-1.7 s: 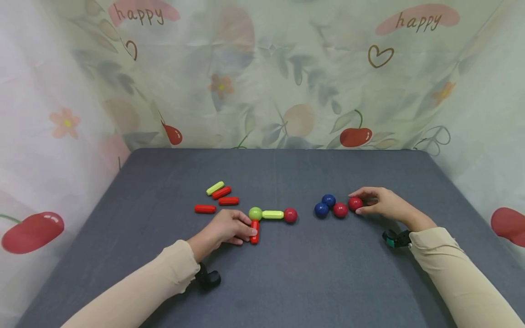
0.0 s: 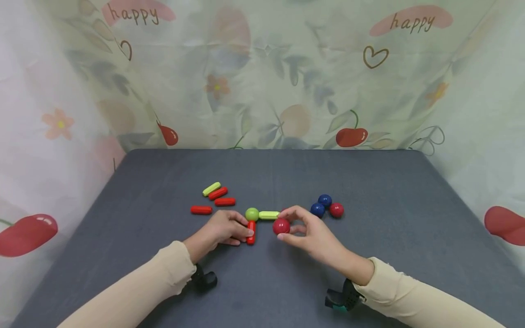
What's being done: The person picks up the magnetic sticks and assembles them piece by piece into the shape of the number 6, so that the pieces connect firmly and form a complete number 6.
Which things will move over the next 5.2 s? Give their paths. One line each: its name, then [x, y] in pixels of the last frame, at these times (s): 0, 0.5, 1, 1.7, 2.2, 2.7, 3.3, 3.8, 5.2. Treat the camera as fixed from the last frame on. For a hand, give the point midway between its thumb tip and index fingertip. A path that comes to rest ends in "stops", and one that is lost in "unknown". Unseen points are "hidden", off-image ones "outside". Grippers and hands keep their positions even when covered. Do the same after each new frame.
red magnetic ball: [281, 227] [260, 249] [254, 249] stops
red magnetic stick: [201, 210] [201, 210] [201, 210] [201, 210] [201, 210] [201, 210] [201, 210] [201, 210] [222, 211]
left hand: [252, 226] [252, 226] [252, 226] [253, 226] [253, 226] [253, 226] [249, 221] [213, 190] [231, 212]
right hand: [278, 225] [258, 245] stops

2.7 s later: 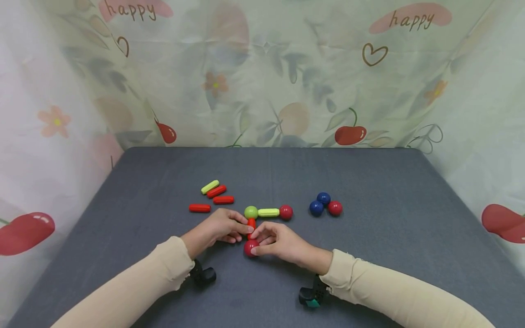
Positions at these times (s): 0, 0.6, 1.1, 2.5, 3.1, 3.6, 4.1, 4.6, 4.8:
red magnetic stick: [199, 208] [199, 208] [199, 208] [221, 209] [246, 272] [248, 275] [250, 271] stops
left hand: [252, 224] [247, 219] [212, 189] [229, 210] [252, 262] stops

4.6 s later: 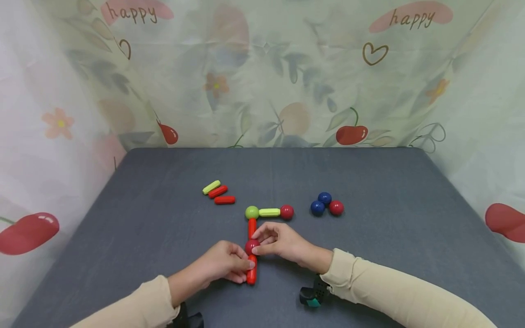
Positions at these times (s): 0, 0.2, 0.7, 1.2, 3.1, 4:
right hand: [254, 242] [254, 241] [254, 241] [255, 241] [330, 202] [331, 200]

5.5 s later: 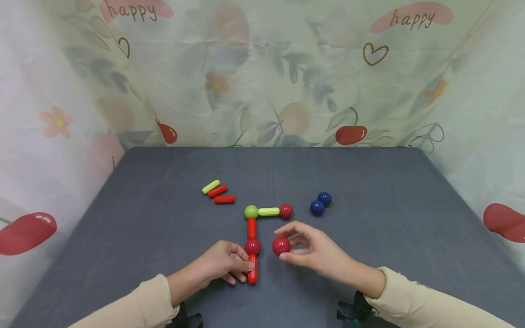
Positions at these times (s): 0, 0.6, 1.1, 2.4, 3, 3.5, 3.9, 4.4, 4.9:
red magnetic ball: [281, 246] [260, 294] [254, 293] stops
red magnetic stick: [225, 200] [225, 200] [225, 200] [225, 200] [225, 200] [225, 200] [226, 199] [227, 202] [239, 195]
left hand: [254, 261] [254, 260] [254, 261] [254, 260] [229, 207] [225, 187] [228, 197] [228, 202] [241, 195]
right hand: [277, 242] [258, 287] [253, 288] stops

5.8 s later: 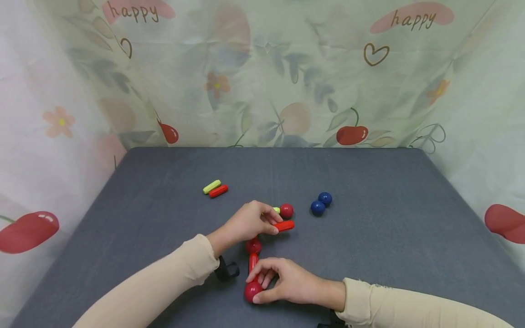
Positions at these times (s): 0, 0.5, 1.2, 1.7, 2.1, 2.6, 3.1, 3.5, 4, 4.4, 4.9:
red magnetic stick: [282, 227] [286, 241] stops
left hand: [280, 225] [283, 238] [283, 239] [283, 236] [270, 207] [257, 226] [259, 238] stops
right hand: [253, 285] [253, 284] [253, 284] [253, 284] [253, 284] [252, 284] [253, 284] [256, 275] [281, 231] [283, 238] [284, 240]

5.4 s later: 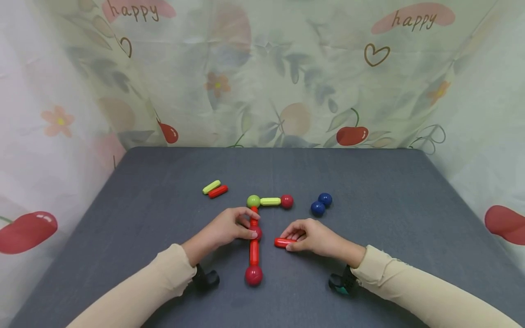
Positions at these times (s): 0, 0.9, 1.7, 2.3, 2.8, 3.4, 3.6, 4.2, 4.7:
red magnetic stick: [285, 243] [284, 242] [273, 232] stops
left hand: [259, 224] [259, 224] [259, 223] [259, 223] [259, 224] [249, 205] [228, 182] [212, 184] [211, 185]
right hand: [284, 240] [280, 239] [271, 229] [278, 230] stops

